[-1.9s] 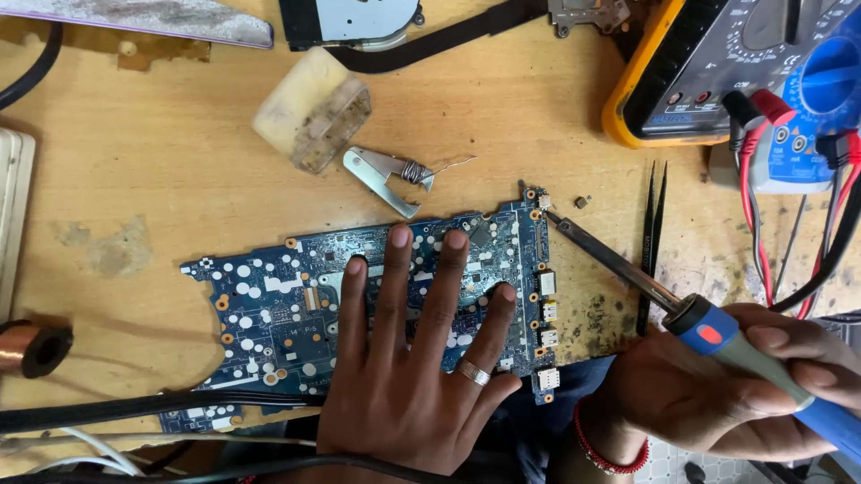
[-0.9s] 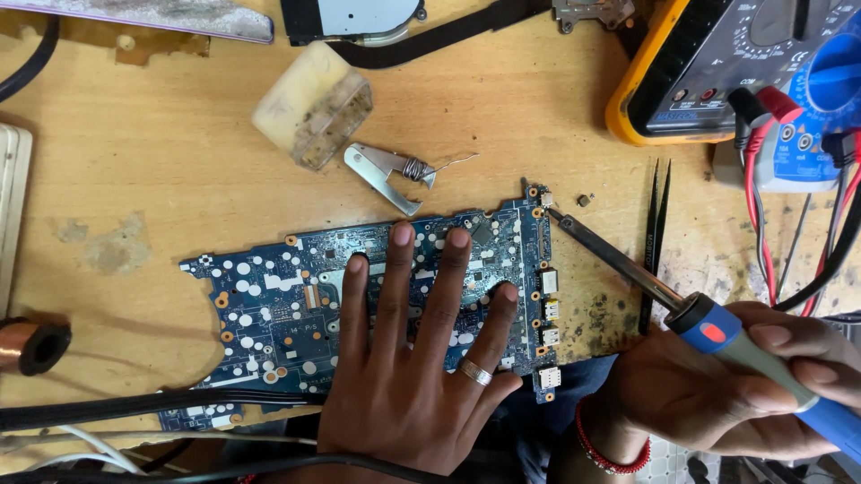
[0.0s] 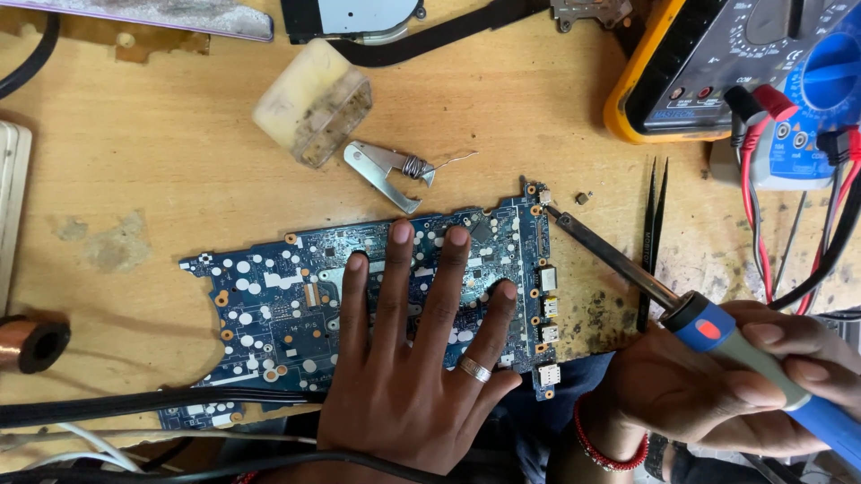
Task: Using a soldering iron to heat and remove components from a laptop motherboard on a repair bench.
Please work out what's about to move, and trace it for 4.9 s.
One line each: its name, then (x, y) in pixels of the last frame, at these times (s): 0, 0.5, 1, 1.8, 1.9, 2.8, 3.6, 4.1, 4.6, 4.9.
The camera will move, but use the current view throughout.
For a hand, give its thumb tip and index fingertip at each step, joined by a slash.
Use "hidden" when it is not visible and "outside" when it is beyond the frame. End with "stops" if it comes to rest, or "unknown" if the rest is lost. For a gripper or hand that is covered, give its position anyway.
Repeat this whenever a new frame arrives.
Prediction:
blue and grey soldering iron: (700, 323) (700, 322) (701, 325) (702, 319) (702, 319) (704, 322) (699, 321) (729, 340) (774, 369) (804, 388)
left hand: (529, 379)/(517, 282) (528, 384)/(516, 279) (529, 384)/(517, 282) (527, 387)/(517, 280) (527, 387)/(516, 280) (525, 385)/(514, 281) (537, 375)/(514, 283) (539, 394)/(515, 306) (531, 426)/(532, 352) (549, 446)/(537, 360)
right hand: (759, 398)/(832, 391) (766, 391)/(813, 374) (767, 401)/(831, 390) (769, 392)/(830, 377) (768, 398)/(849, 392) (764, 397)/(838, 403) (747, 395)/(821, 404) unknown

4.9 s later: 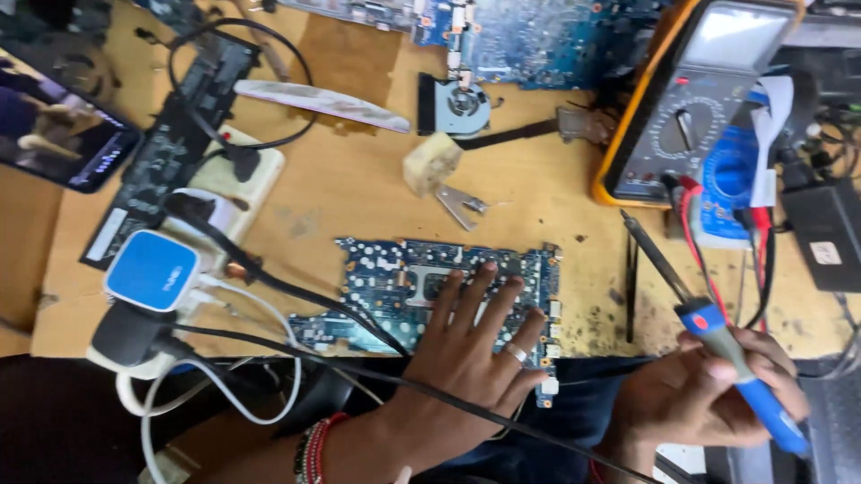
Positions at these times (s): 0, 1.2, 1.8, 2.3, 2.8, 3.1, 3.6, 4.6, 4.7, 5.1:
blue and grey soldering iron: (701, 319) (718, 300) (648, 348) (645, 378) (770, 442) (694, 381) (637, 373) (568, 269) (561, 258) (558, 377)
blue laptop motherboard: (437, 302) (437, 302) (437, 302) (443, 294) (560, 347) (553, 302) (518, 288) (474, 236) (475, 232) (477, 224)
left hand: (548, 376)/(542, 319) (546, 295)/(569, 312) (510, 394)/(515, 378) (525, 367)/(520, 378) (545, 441)/(525, 445) (473, 353)/(479, 371) (446, 382)/(412, 322) (415, 435)/(416, 389) (427, 450)/(433, 418) (477, 442)/(454, 342)
right hand: (728, 367)/(758, 374) (752, 360)/(728, 330) (614, 394)/(605, 347) (599, 430)/(601, 391) (705, 455)/(719, 412) (647, 444)/(652, 403) (556, 419)/(598, 419) (488, 356)/(532, 315) (486, 351)/(529, 309) (490, 443)/(548, 445)

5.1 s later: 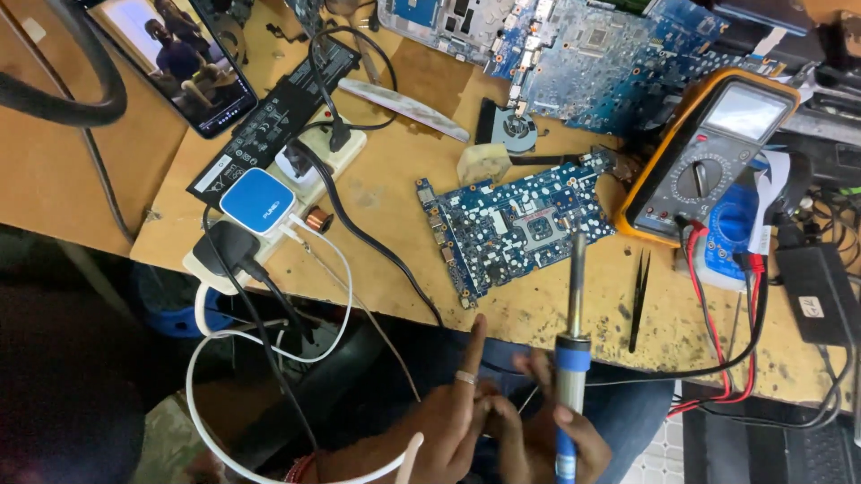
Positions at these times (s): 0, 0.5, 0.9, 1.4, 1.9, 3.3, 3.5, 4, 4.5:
blue and grey soldering iron: (572, 355) (596, 380) (616, 374) (575, 323) (645, 280) (573, 350) stops
metal clip wound with solder wire: hidden hidden hidden (419, 378) (431, 339) hidden hidden hidden hidden
left hand: (493, 401)/(484, 316) (515, 427)/(508, 312) (491, 418)/(494, 403) (454, 369)/(451, 368) (447, 323)/(442, 329) (449, 314)/(435, 324) stops
right hand: (502, 409)/(558, 407) (520, 432)/(577, 427) (592, 426)/(566, 368) (534, 373)/(554, 366) (601, 349)/(624, 331) (602, 369)/(620, 363) (602, 370)/(618, 363) (602, 369)/(616, 360) (600, 366)/(613, 358)

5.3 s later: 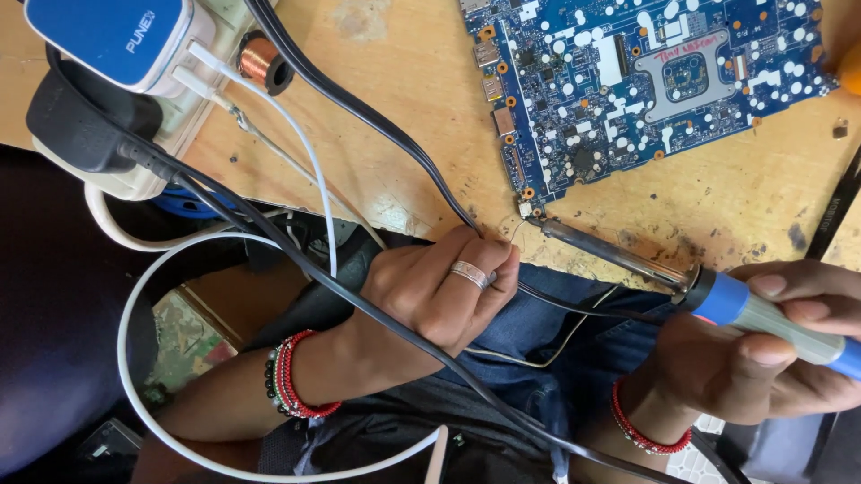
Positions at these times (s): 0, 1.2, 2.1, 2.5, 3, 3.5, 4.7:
blue and grey soldering iron: (717, 297) (719, 298) (718, 300) (717, 300) (716, 300) (738, 305) (714, 300)
left hand: (512, 250)/(499, 257) (509, 250)/(491, 264) (507, 270)/(481, 295) (506, 269)/(482, 293) (493, 275)/(485, 268) (444, 264)/(438, 263) (520, 263)/(491, 279)
right hand: (779, 348)/(791, 319) (779, 352)/(798, 316) (779, 358)/(799, 325) (779, 360)/(799, 327) (779, 357)/(798, 323) (794, 360)/(826, 337) (776, 350)/(799, 329)

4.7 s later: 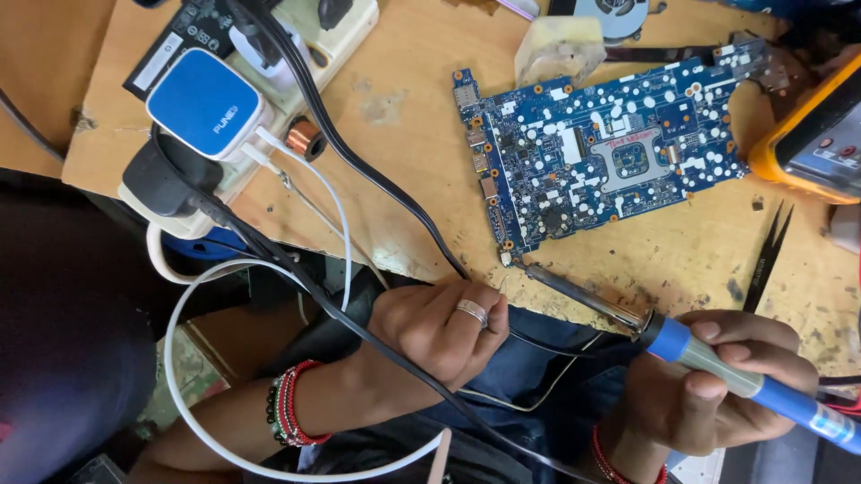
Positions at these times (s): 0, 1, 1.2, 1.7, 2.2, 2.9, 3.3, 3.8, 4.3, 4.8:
left hand: (503, 300)/(479, 313) (504, 291)/(482, 308) (506, 290)/(487, 305) (509, 291)/(493, 300) (512, 290)/(496, 297) (509, 287)/(490, 306) (511, 284)/(491, 305) (509, 292)/(489, 307) (511, 296)/(495, 300) (511, 297)/(496, 297)

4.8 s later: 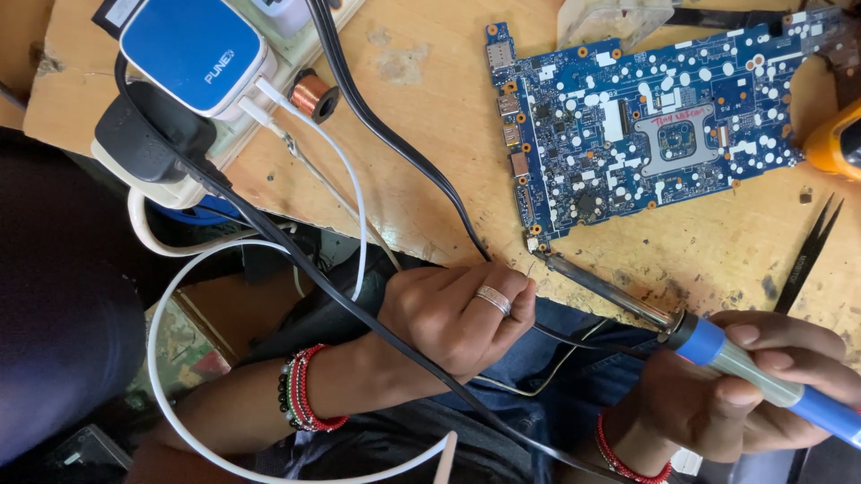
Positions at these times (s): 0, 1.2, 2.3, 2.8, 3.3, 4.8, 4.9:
blue and grey soldering iron: (697, 337) (700, 335) (776, 333) (723, 356) (706, 357) stops
left hand: (533, 285)/(517, 285) (530, 284)/(512, 285) (515, 283)/(486, 310) (513, 297)/(497, 296) (505, 311)/(498, 302) (517, 290)/(516, 241) (517, 290)/(518, 241)
right hand: (749, 385)/(774, 370) (750, 374)/(779, 371) (794, 376)/(818, 390) (802, 413)/(834, 384) (761, 394)/(814, 384) (759, 386)/(776, 382) (771, 376)/(777, 381)

